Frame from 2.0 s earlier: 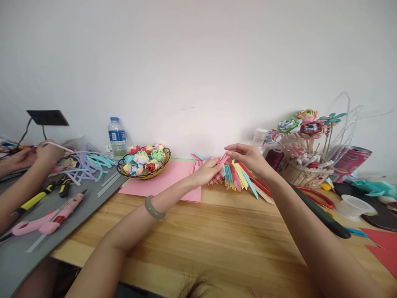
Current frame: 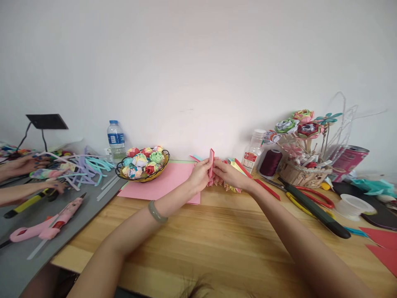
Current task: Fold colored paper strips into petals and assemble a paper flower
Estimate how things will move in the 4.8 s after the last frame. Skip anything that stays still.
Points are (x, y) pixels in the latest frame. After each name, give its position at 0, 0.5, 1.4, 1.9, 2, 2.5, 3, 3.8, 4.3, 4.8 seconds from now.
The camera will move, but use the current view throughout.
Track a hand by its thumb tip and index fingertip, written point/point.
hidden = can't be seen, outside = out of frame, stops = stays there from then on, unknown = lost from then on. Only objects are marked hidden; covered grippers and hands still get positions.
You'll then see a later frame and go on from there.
stack of pink and red folded paper strips: (211, 166) (212, 162) (212, 164) (216, 165) (217, 164) (220, 163) (221, 163) (222, 160) (223, 162) (227, 164)
left hand: (216, 160)/(220, 160) (215, 160)/(217, 165) (220, 156)/(220, 165) (225, 160)/(216, 171) (226, 162)/(216, 173) (225, 165)/(222, 175) (222, 160)/(223, 171) (223, 157)/(223, 171) (224, 170)/(225, 173) (232, 173)/(227, 179)
right hand: (212, 168)/(209, 173) (231, 150)/(226, 142) (240, 139)/(239, 124) (221, 155)/(215, 154) (219, 158)/(216, 161) (226, 155)/(223, 157) (228, 157)/(223, 155) (227, 155)/(227, 157) (222, 161)/(226, 161) (227, 160)/(229, 159)

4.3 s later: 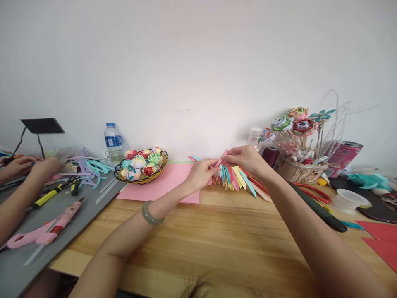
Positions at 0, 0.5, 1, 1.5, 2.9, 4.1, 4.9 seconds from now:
stack of pink and red folded paper strips: (220, 161) (224, 162) (222, 163) (219, 165) (219, 170) (216, 165) (215, 165)
left hand: (221, 169)/(223, 172) (229, 171)/(225, 178) (227, 173)/(224, 176) (220, 171)/(217, 179) (227, 165)/(222, 179) (224, 160)/(220, 171) (222, 162)/(220, 172)

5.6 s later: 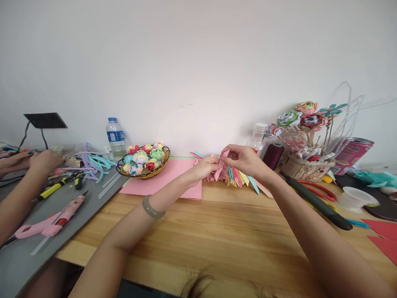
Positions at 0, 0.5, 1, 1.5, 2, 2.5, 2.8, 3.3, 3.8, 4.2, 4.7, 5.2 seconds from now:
stack of pink and red folded paper strips: (221, 164) (222, 166) (224, 179) (233, 194) (233, 199) (233, 200) (233, 199) (233, 201) (232, 202) (234, 202) (236, 202) (234, 196)
left hand: (223, 166)/(219, 175) (227, 168)/(220, 179) (232, 182)/(225, 191) (233, 194)/(230, 193) (228, 198)/(228, 199) (229, 202)/(227, 200) (228, 202)/(228, 199) (233, 203)/(230, 203) (241, 203)/(241, 202) (241, 202)/(242, 201) (245, 202)/(243, 211) (237, 194)/(241, 194)
right hand: (223, 159)/(223, 161) (223, 165)/(222, 164) (227, 181)/(227, 182) (239, 196)/(238, 198) (241, 201)/(234, 199) (240, 202)/(234, 201) (240, 202)/(236, 203) (241, 202)/(232, 201) (241, 195)/(236, 182) (239, 195)/(237, 189) (242, 193)/(239, 190) (250, 183)/(247, 182)

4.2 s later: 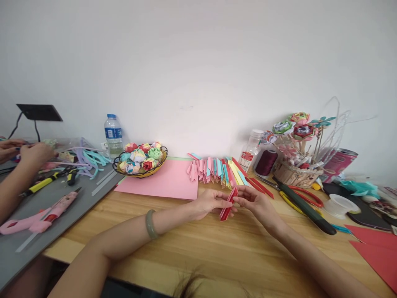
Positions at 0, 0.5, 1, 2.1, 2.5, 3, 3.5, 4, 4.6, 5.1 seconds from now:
stack of pink and red folded paper strips: (228, 204) (230, 204) (229, 198) (225, 193) (225, 194) (224, 193) (224, 191) (225, 193) (224, 189) (227, 193)
left hand: (235, 204)/(236, 203) (238, 204)/(236, 213) (232, 196)/(235, 196) (227, 194)/(222, 185) (226, 193)/(227, 188) (225, 193)/(226, 189) (225, 193)/(228, 190) (222, 192)/(225, 188) (222, 188)/(222, 187) (229, 195)/(228, 190)
right hand: (233, 197)/(232, 192) (236, 195)/(233, 192) (244, 186)/(241, 185) (234, 195)/(233, 195) (234, 197)/(231, 197) (233, 198)/(235, 197) (235, 197)/(234, 196) (236, 196)/(236, 200) (253, 185)/(256, 186) (238, 197)/(241, 198)

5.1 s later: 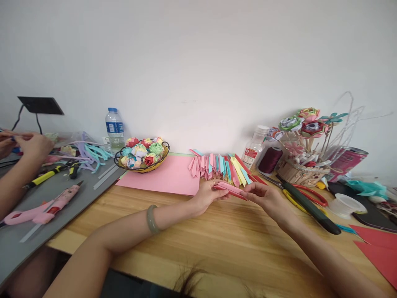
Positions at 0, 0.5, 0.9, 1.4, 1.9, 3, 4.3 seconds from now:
stack of pink and red folded paper strips: (230, 190) (231, 191) (230, 190) (228, 188) (230, 196) (229, 203) (234, 213)
left hand: (232, 192)/(230, 187) (232, 192)/(231, 181) (230, 188)/(230, 183) (228, 185)/(227, 185) (227, 195)/(230, 190) (224, 200)/(229, 201) (232, 192)/(233, 191)
right hand: (241, 194)/(244, 196) (243, 194)/(245, 196) (239, 194)/(239, 195) (237, 195)/(229, 182) (240, 198)/(228, 192) (238, 203)/(232, 203) (236, 193)/(240, 201)

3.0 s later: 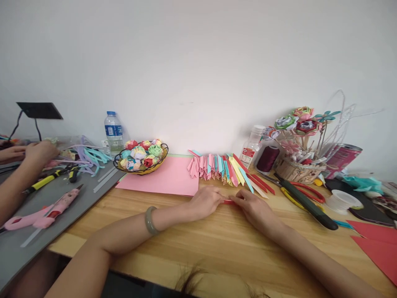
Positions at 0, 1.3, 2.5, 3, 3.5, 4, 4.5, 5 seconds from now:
stack of pink and red folded paper strips: (228, 201) (233, 211) stops
stack of red and pink folded paper strips: hidden (227, 186) (219, 183) (219, 183) (222, 183) (220, 184) (217, 185) (215, 183)
red and pink folded paper strip: hidden hidden (241, 159) (236, 171) hidden hidden hidden hidden
left hand: (224, 199)/(229, 200) (231, 190)/(232, 190) (223, 184)/(223, 182) (223, 183)/(222, 180) (223, 182)/(222, 182) (223, 182)/(225, 183) (220, 181)/(221, 183) (221, 180)/(221, 180)
right hand: (237, 201)/(231, 201) (234, 191)/(238, 199) (250, 169)/(247, 164) (237, 176)/(234, 165) (231, 189)/(219, 181) (228, 190)/(218, 184) (208, 168)/(205, 170) (197, 166)/(195, 160)

